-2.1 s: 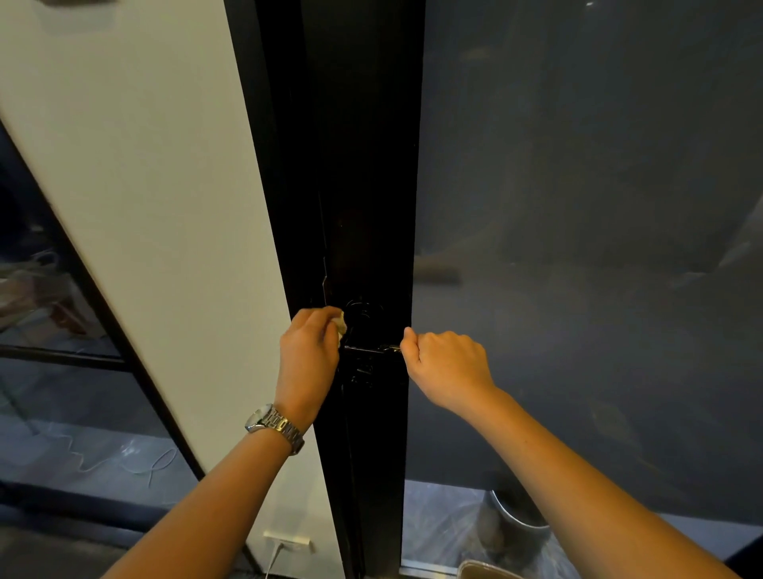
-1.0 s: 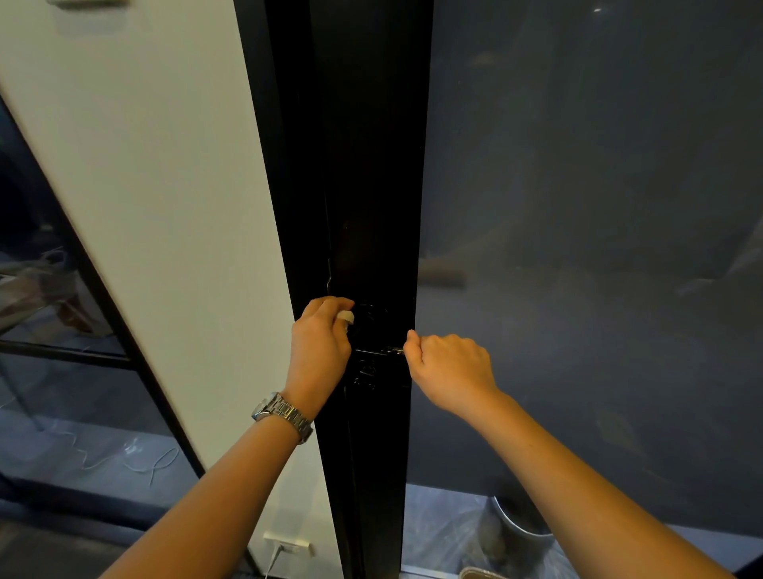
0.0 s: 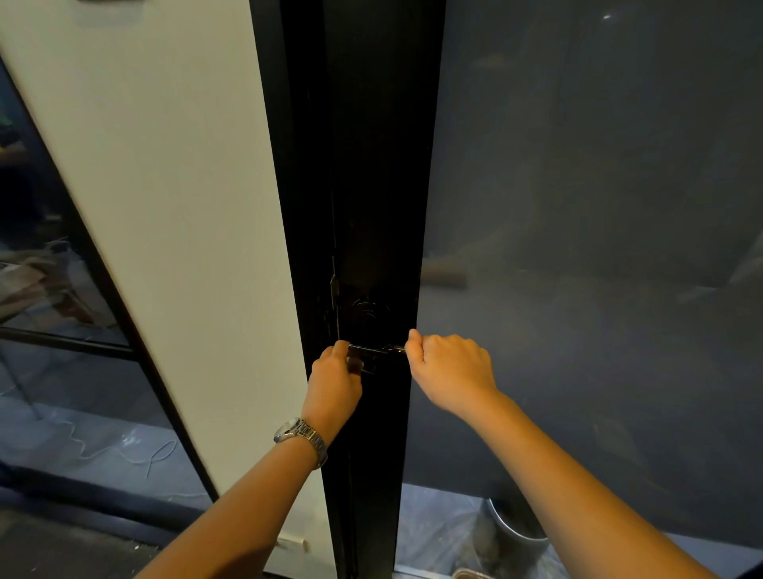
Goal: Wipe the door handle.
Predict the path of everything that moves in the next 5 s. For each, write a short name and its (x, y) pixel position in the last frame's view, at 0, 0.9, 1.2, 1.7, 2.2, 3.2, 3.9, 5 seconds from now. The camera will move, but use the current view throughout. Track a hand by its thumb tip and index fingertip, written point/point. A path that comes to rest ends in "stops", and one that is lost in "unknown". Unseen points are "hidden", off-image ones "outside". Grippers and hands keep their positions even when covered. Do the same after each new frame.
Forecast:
white wet wipe: (355, 364) (364, 364) (367, 364) (357, 362) (386, 378) hidden (391, 393) (358, 397)
left hand: (352, 363)/(356, 347) (368, 363)/(381, 357) (370, 359)/(357, 331) (350, 373)/(356, 357) (384, 375)/(391, 371) (380, 378)/(389, 352) (383, 392)/(385, 389) (361, 377)/(353, 372)

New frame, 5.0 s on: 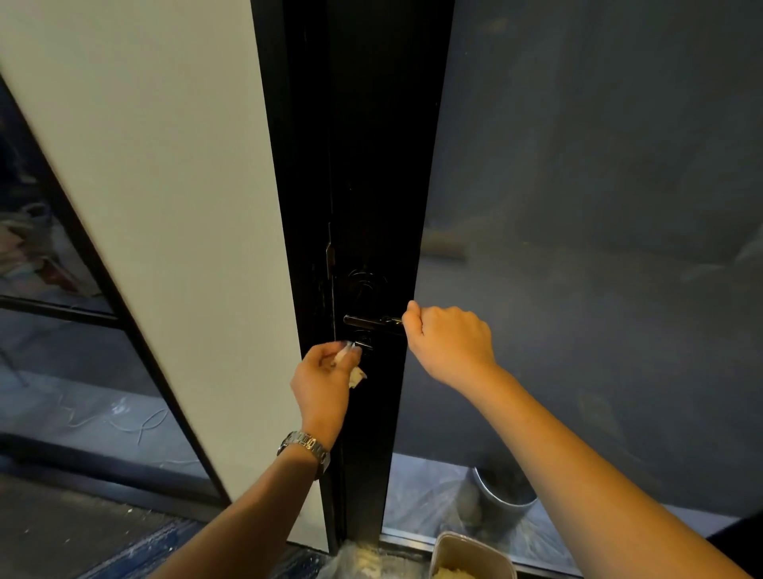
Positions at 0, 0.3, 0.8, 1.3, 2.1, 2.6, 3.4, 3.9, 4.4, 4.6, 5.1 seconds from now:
white wet wipe: (353, 369) (347, 352) (354, 346) (345, 353) (354, 351) (358, 364) (373, 341) (372, 358) (371, 373) (384, 368) (371, 371)
left hand: (356, 349)/(347, 344) (355, 344)/(356, 332) (365, 353)/(361, 336) (358, 347)/(353, 335) (366, 342)/(360, 335) (362, 349)/(367, 344) (365, 344)/(372, 328) (348, 339)/(353, 320) (365, 363)/(373, 358) (385, 364)/(386, 363) (363, 363)/(360, 362)

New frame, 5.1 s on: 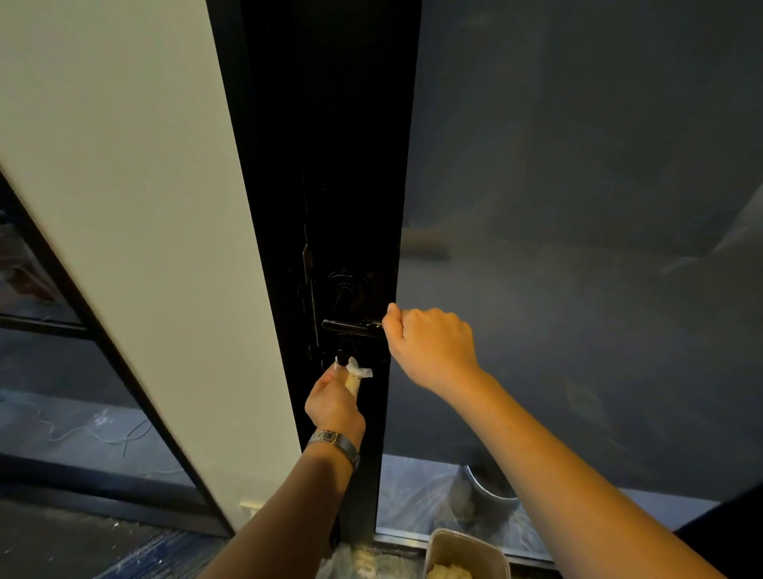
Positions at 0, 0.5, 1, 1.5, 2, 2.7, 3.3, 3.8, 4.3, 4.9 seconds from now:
white wet wipe: (355, 375) (371, 369) (359, 374) (326, 342) (328, 339) (330, 335) (345, 371) (353, 313) (359, 295) (364, 317)
left hand: (346, 367)/(344, 366) (364, 363)/(364, 362) (351, 365)/(349, 360) (324, 339)/(328, 327) (360, 348)/(364, 335) (323, 335)/(329, 328) (337, 360)/(364, 363) (356, 306)/(368, 300) (344, 294)/(346, 275) (350, 307)/(356, 300)
right hand: (392, 300)/(408, 348) (391, 299)/(406, 347) (392, 299)/(408, 347) (391, 299)/(409, 348) (394, 299)/(412, 348) (393, 299)/(414, 348) (391, 301)/(411, 347) (359, 304)/(355, 302) (402, 295)/(410, 311) (407, 357)/(426, 356)

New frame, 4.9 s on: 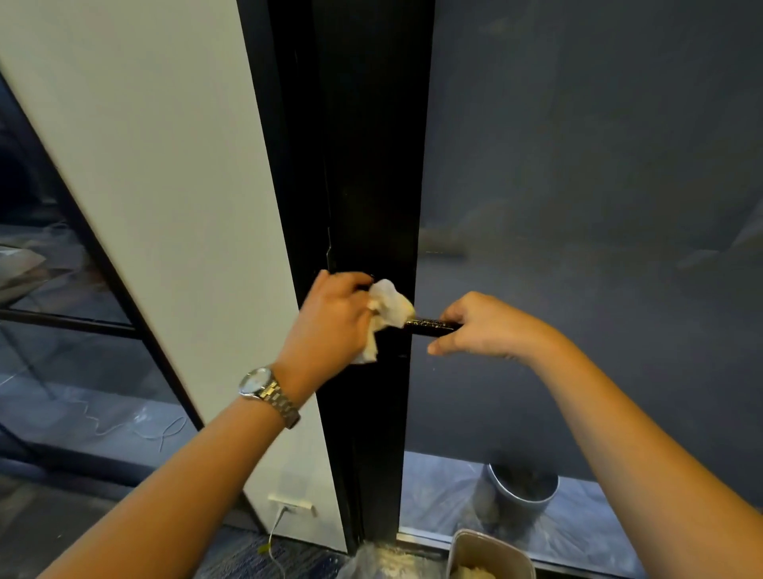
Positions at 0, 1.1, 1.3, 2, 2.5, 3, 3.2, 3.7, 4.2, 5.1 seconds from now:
white wet wipe: (384, 312) (360, 276) (347, 295) (349, 286) (359, 350) (362, 353) (363, 370) (382, 373) (383, 365) (388, 383)
left hand: (371, 302)/(376, 296) (345, 257)/(345, 257) (335, 279)/(337, 285) (346, 266)/(344, 272) (351, 340)/(358, 320) (352, 337)/(355, 321) (344, 345)/(346, 344) (359, 358)/(367, 364) (362, 357)/(371, 362) (387, 369)/(397, 363)
right hand: (425, 349)/(444, 349) (378, 325)/(422, 340) (376, 324)/(421, 337) (376, 324)/(420, 338) (376, 325)/(420, 338) (377, 324)/(422, 339) (378, 325)/(422, 338) (381, 323)/(427, 337) (379, 324)/(426, 339) (384, 325)/(418, 339)

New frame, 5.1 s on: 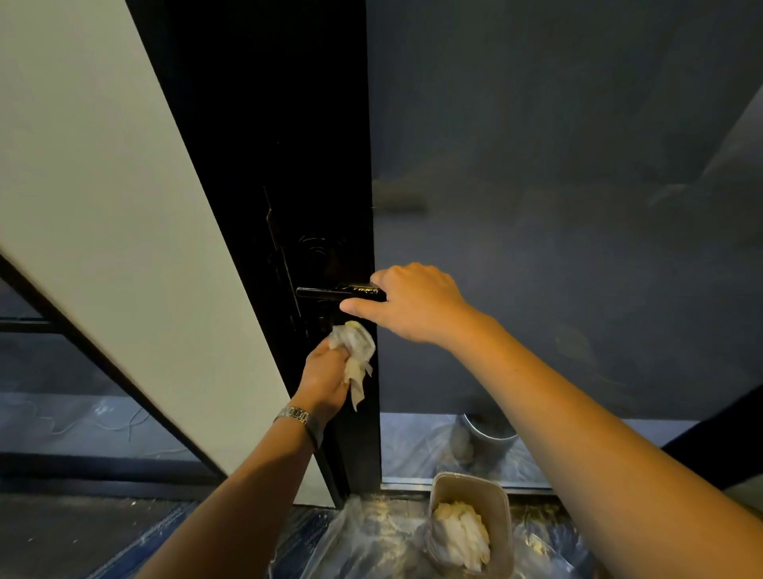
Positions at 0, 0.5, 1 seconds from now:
white wet wipe: (354, 353) (432, 375) (495, 459)
left hand: (352, 340)/(362, 332) (428, 386)/(442, 389) (505, 449)/(511, 439)
right hand: (341, 295)/(380, 307) (419, 319)/(428, 297) (516, 454)/(516, 446)

